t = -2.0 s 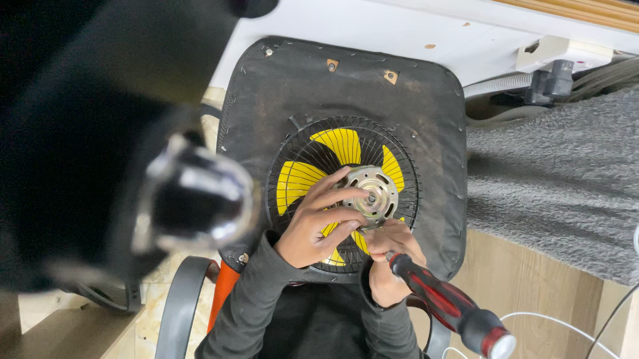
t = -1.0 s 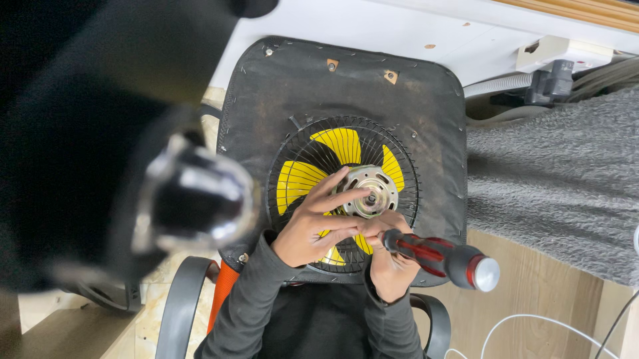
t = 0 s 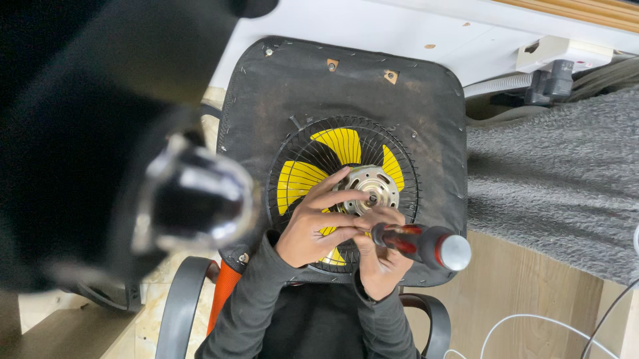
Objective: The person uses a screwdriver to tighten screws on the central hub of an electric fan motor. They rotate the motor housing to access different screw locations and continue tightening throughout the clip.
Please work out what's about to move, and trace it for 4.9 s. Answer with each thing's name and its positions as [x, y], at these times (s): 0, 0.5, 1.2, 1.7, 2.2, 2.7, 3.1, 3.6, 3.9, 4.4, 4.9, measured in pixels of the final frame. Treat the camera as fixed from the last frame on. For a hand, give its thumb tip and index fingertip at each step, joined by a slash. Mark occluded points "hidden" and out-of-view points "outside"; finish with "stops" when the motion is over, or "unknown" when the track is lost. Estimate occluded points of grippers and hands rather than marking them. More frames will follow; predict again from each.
red and black screwdriver: [411, 241] [419, 234] [429, 244] [416, 241] [412, 233] [415, 254] [417, 242] [402, 239] [404, 255] [411, 257] [423, 245]
right hand: [352, 235]/[365, 226] [354, 232]/[369, 223] [364, 230]/[368, 224] [361, 229]/[365, 224] [350, 237]/[364, 224] [357, 234]/[361, 229] [360, 232]/[361, 228] [352, 238]/[370, 223] [357, 232]/[365, 228] [359, 235]/[366, 228] [362, 235]/[361, 225]

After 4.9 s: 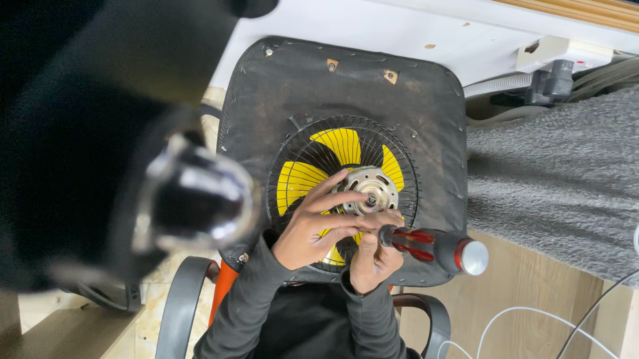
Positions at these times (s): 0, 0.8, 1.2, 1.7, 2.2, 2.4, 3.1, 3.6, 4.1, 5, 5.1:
red and black screwdriver: [423, 245] [384, 237] [421, 237] [409, 244] [399, 240] [409, 245] [436, 260] [419, 248] [395, 231] [428, 235] [414, 234]
right hand: [363, 235]/[361, 225] [350, 232]/[376, 218] [363, 232]/[362, 222] [359, 234]/[366, 224] [354, 229]/[369, 222] [358, 234]/[367, 224] [361, 233]/[367, 227] [360, 228]/[362, 223] [356, 227]/[376, 215] [363, 228]/[363, 218] [356, 228]/[364, 217]

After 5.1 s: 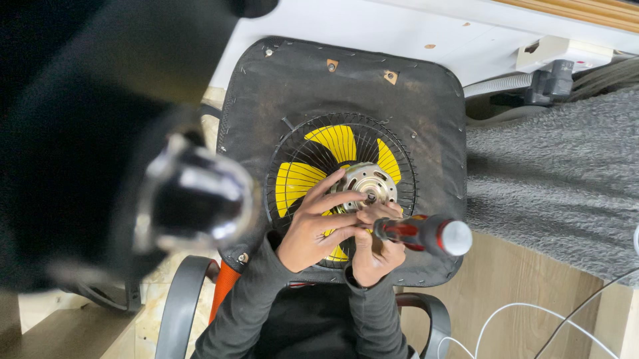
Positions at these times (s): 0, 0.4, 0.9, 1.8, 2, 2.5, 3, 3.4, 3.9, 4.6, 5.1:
red and black screwdriver: [413, 232] [425, 242] [425, 241] [415, 234] [388, 247] [408, 249] [414, 233] [401, 235] [427, 248] [381, 238] [388, 244]

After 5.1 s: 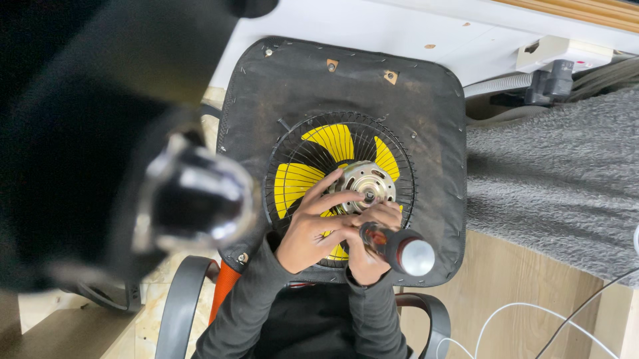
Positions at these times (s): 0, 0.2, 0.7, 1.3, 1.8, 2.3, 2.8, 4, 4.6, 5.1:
red and black screwdriver: [387, 243] [402, 261] [417, 246] [417, 235] [387, 231] [400, 247] [431, 238] [430, 239] [389, 237] [406, 239]
right hand: [343, 225]/[362, 218] [350, 231]/[352, 222] [358, 229]/[359, 220] [354, 225]/[366, 220] [356, 225]/[368, 217] [350, 225]/[362, 219] [364, 223]/[373, 220] [358, 227]/[363, 218] [349, 224]/[366, 216] [352, 223]/[365, 217]

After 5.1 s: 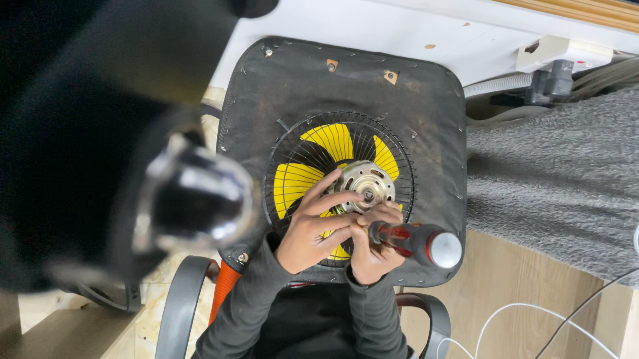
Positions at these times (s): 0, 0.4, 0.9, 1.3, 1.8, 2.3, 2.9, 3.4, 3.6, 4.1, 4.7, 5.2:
red and black screwdriver: [406, 239] [426, 254] [404, 251] [393, 244] [393, 230] [406, 242] [389, 254] [419, 251] [419, 259] [417, 270] [404, 259] [414, 254]

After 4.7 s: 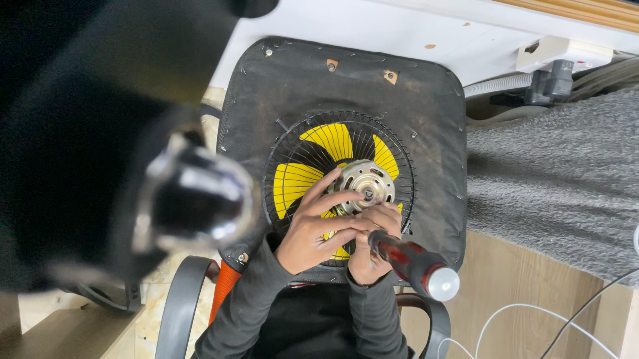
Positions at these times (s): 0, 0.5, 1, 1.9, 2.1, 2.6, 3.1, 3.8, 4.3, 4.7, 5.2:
red and black screwdriver: [404, 259] [414, 254] [441, 262] [410, 246] [419, 260] [421, 267] [413, 269] [407, 250] [404, 236] [416, 255] [398, 253]
right hand: [353, 232]/[353, 221] [359, 228]/[361, 220] [364, 229]/[367, 223] [356, 229]/[361, 218] [358, 230]/[365, 221] [359, 232]/[359, 225] [355, 235]/[352, 221] [355, 232]/[362, 218] [353, 230]/[360, 214] [361, 233]/[356, 215] [350, 231]/[349, 216]

